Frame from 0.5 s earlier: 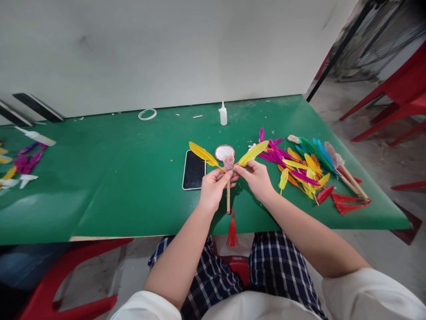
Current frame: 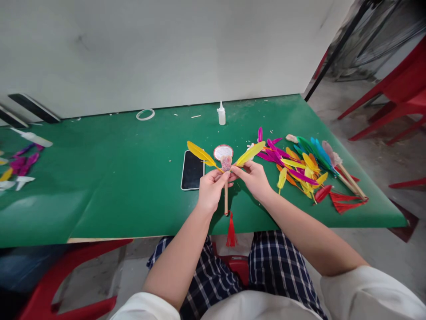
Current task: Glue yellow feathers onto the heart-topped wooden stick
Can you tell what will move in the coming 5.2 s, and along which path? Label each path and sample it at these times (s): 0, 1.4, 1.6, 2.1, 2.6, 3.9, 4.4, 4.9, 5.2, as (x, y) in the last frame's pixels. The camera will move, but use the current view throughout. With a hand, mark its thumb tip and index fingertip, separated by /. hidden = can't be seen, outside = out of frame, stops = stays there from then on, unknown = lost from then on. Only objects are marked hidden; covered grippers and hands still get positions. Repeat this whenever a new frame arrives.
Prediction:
heart-topped wooden stick with red tassel: (226, 188) (230, 184) (235, 183) (237, 185) (237, 185) (228, 185) (226, 187) stops
pale yellow feather: (251, 154) (255, 150) (255, 143) (254, 144) (254, 144) (253, 152) stops
left hand: (231, 171)/(231, 170) (232, 171)/(235, 172) (237, 175)/(238, 173) (239, 176)/(241, 174) (240, 177)/(242, 176) (233, 171)/(232, 169) stops

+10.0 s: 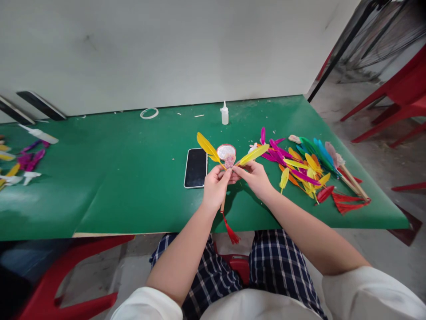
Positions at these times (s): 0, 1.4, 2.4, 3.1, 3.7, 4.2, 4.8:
heart-topped wooden stick with red tassel: (226, 186) (234, 182) (241, 182) (243, 182) (245, 183) (243, 182) (235, 181)
golden yellow feather: (208, 148) (211, 147) (206, 161) (207, 163) (206, 163) (206, 163) (201, 156)
pale yellow feather: (254, 155) (260, 148) (250, 141) (248, 140) (249, 139) (249, 140) (245, 140)
left hand: (234, 168)/(233, 167) (240, 173)/(236, 163) (227, 166)/(225, 166) (228, 166)/(226, 167) (222, 163)/(224, 164) (229, 166)/(229, 166) (227, 165)/(226, 166)
right hand: (233, 167)/(233, 166) (234, 167)/(235, 170) (231, 170)/(233, 170) (233, 169)/(236, 173) (233, 168)/(238, 172) (233, 169)/(237, 172) (229, 175)/(228, 172)

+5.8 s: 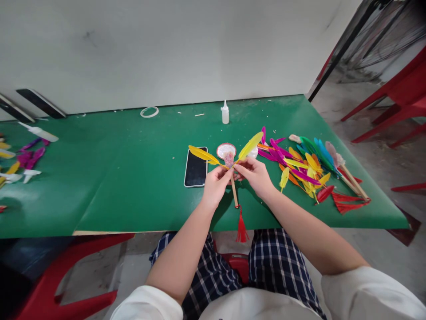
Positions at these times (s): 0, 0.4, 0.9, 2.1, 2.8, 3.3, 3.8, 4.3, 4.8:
golden yellow feather: (203, 155) (204, 154) (204, 154) (242, 134) (240, 139) (240, 139) (240, 140) (246, 141) (254, 145)
pale yellow feather: (251, 145) (250, 146) (251, 145) (198, 151) (198, 150) (199, 150) (199, 150) (203, 148) (212, 147)
left hand: (235, 168)/(234, 169) (235, 168)/(234, 171) (235, 168)/(235, 171) (232, 170)/(224, 168) (233, 169)/(225, 168) (232, 169)/(225, 169) (233, 169)/(225, 169) (235, 170)/(228, 168) (238, 173)/(233, 168)

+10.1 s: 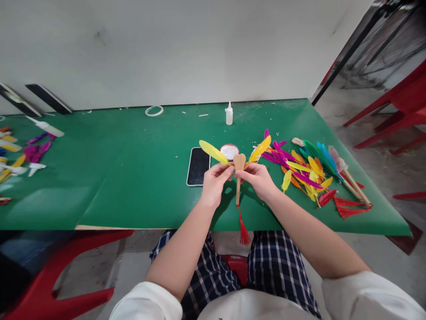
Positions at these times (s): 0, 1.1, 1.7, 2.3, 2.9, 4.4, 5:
golden yellow feather: (260, 148) (263, 150) (263, 150) (263, 149) (253, 145) (208, 149) (209, 150)
pale yellow feather: (213, 152) (214, 154) (213, 154) (215, 150) (206, 153) (258, 152) (259, 153)

